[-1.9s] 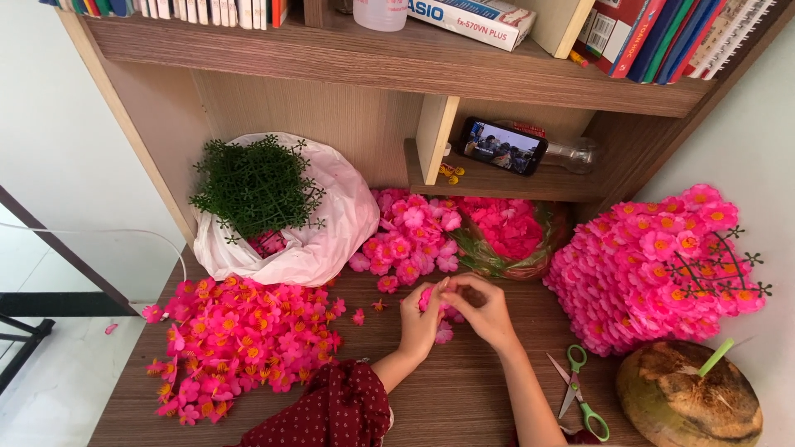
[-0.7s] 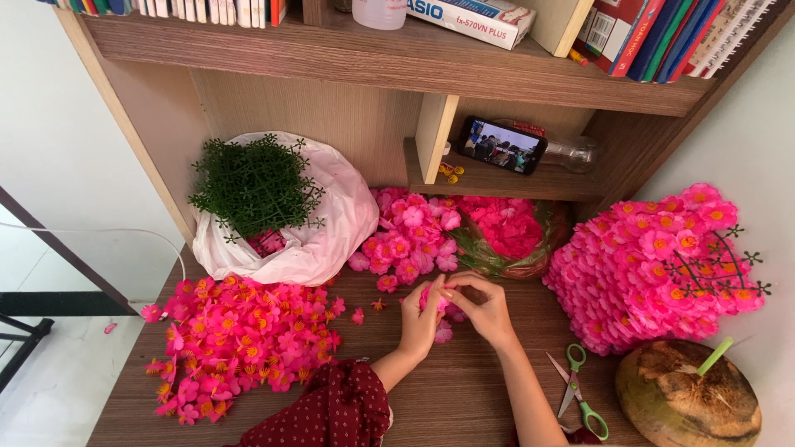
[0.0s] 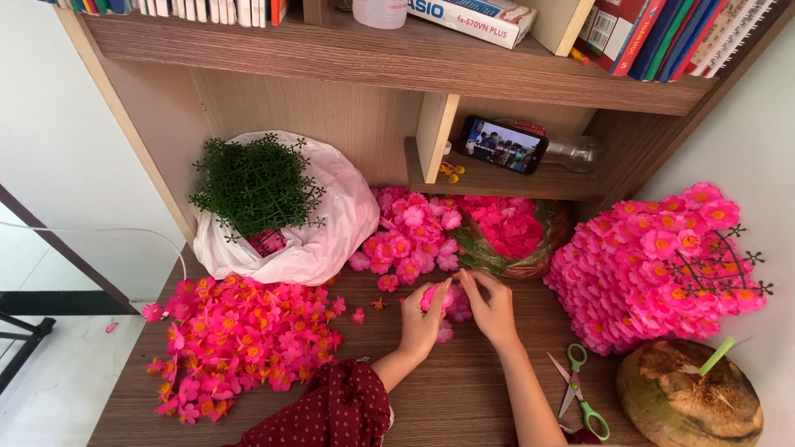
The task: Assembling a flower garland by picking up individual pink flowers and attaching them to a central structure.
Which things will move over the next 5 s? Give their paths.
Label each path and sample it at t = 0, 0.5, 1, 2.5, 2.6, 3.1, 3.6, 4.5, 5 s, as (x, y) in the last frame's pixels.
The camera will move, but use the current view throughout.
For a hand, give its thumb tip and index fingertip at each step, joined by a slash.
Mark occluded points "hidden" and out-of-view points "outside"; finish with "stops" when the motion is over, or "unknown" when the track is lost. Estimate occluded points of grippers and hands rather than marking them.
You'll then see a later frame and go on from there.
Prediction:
light pink fabric petal: hidden hidden hidden hidden (449, 284) (472, 273) hidden hidden hidden
right hand: (463, 273)/(454, 277) (465, 274)/(465, 270) (449, 284)/(445, 285) (457, 276)/(454, 283) (456, 276)/(454, 279) (478, 265)/(477, 263) (460, 274)/(460, 274) (458, 272)/(455, 277) (439, 294)/(442, 290)

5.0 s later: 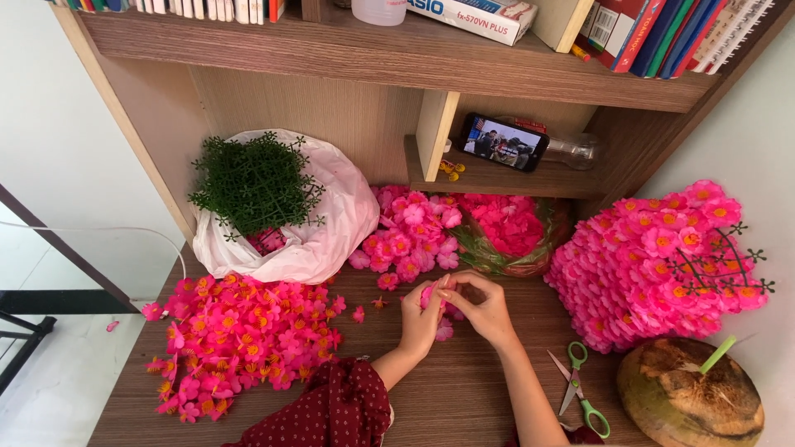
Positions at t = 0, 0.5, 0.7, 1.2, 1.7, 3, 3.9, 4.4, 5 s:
right hand: (439, 292)/(443, 288) (441, 292)/(441, 286) (445, 290)/(446, 288) (456, 278)/(457, 276) (460, 277)/(457, 277) (457, 294)/(452, 288) (440, 298)/(445, 292) (458, 274)/(462, 274) (461, 272)/(449, 277)

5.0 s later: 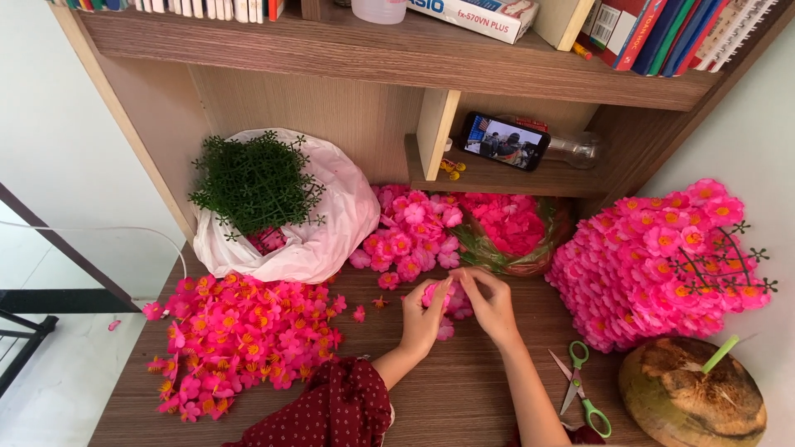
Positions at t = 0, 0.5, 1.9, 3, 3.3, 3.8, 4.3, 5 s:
right hand: (462, 271)/(450, 276) (454, 280)/(454, 281) (460, 282)/(455, 285) (470, 270)/(467, 270) (456, 289)/(455, 287) (437, 298)/(444, 290) (450, 282)/(451, 286) (458, 274)/(461, 270)

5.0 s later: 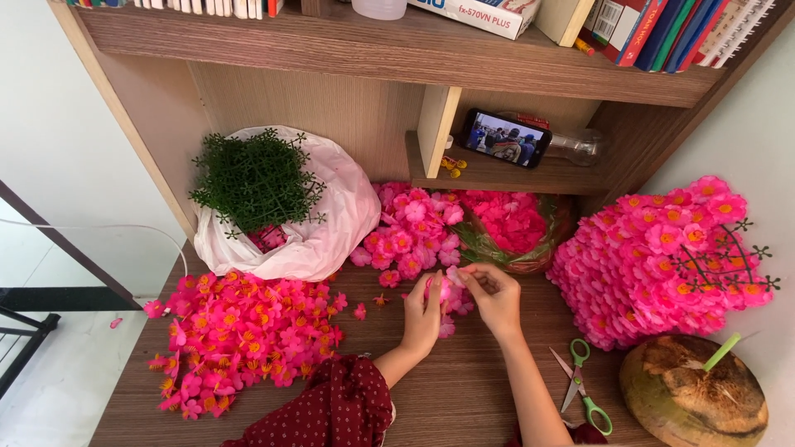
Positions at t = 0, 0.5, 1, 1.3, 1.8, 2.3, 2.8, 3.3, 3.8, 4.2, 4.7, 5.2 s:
stack of pink fabric petals: (434, 288) (433, 293) (439, 291) (430, 288) (409, 289) (424, 290) (425, 291) (429, 299) (431, 301) (438, 296) (427, 294) (421, 291)
light pink fabric petal: hidden hidden hidden hidden hidden hidden hidden hidden hidden hidden (442, 283) (468, 275)
left hand: (436, 278)/(450, 288) (451, 283)/(452, 293) (425, 276)/(446, 293) (431, 271)/(445, 284) (424, 267)/(432, 285) (420, 276)/(438, 290) (416, 274)/(436, 287) (417, 279)/(435, 310) (427, 272)/(440, 303) (440, 279)/(448, 300) (448, 292)/(444, 290) (440, 283)/(439, 284)
right hand: (459, 273)/(462, 269) (458, 273)/(451, 272) (451, 280)/(453, 276) (460, 272)/(461, 272) (451, 279)/(452, 271) (456, 274)/(454, 271) (451, 280)/(453, 282) (431, 291)/(434, 282) (434, 289)/(436, 288) (449, 279)/(446, 279) (453, 274)/(449, 290) (480, 268)/(473, 266)

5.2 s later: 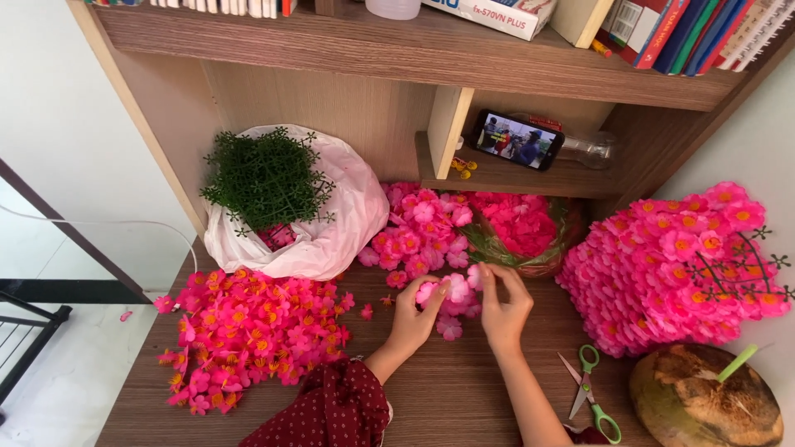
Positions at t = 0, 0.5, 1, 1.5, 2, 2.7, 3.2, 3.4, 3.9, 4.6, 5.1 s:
stack of pink fabric petals: (427, 292) (421, 288) (428, 291) (425, 286) (428, 286) (441, 302) stops
left hand: (446, 284)/(446, 284) (441, 279)/(442, 280) (446, 285)/(444, 282) (418, 277)/(436, 281) (423, 278)/(432, 274) (438, 282)/(440, 316) (439, 278)/(453, 292) (442, 284)/(454, 297) (441, 278)/(454, 294) (436, 281)/(456, 295) (435, 282)/(451, 296)
right hand: (487, 269)/(481, 267) (468, 270)/(461, 265) (452, 279)/(453, 274) (459, 276)/(462, 273) (452, 280)/(464, 271) (444, 288)/(443, 290) (452, 279)/(448, 280) (453, 279)/(448, 285) (452, 282)/(452, 279) (450, 283)/(447, 283) (448, 284)/(446, 284)

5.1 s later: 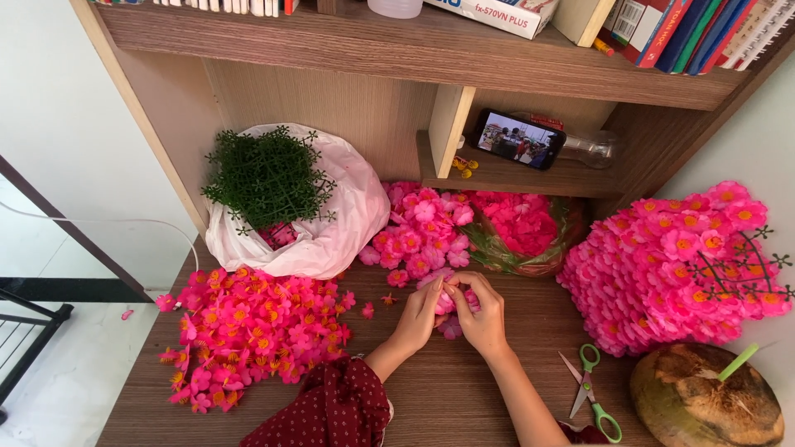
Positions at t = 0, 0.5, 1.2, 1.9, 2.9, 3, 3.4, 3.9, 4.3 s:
stack of pink fabric petals: (443, 300) (444, 294) (438, 298) (410, 275) (430, 302) (429, 302) (430, 295) (430, 308) (424, 311)
left hand: (437, 282)/(454, 297) (439, 278)/(457, 300) (440, 279)/(453, 297) (411, 271)/(419, 274) (444, 298)/(438, 320) (443, 296)/(438, 318) (433, 290)/(443, 301) (433, 288)/(439, 311) (429, 292)/(426, 315)
right hand: (451, 284)/(448, 285) (463, 279)/(464, 279) (448, 287)/(444, 285) (461, 283)/(458, 280) (442, 292)/(440, 298) (445, 290)/(441, 298) (453, 281)/(452, 280) (439, 290)/(436, 292) (438, 294)/(436, 296)

